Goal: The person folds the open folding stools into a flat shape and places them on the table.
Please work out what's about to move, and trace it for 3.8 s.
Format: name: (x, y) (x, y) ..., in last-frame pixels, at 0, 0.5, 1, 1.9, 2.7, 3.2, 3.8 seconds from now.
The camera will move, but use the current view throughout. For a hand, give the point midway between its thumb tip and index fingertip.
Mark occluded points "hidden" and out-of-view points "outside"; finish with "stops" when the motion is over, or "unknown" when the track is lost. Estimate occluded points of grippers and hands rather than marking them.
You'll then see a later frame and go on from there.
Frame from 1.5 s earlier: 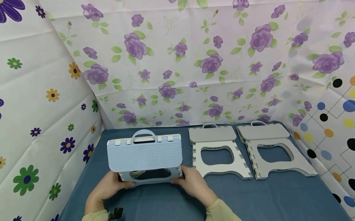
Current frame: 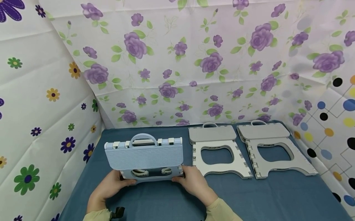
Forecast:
light blue folding stool: (146, 159) (146, 159) (145, 159) (150, 153) (156, 153) stops
left hand: (135, 170) (133, 169) (132, 171) (129, 166) (133, 161) (132, 159) (136, 165)
right hand: (171, 173) (175, 168) (176, 170) (173, 170) (175, 162) (175, 164) (174, 166)

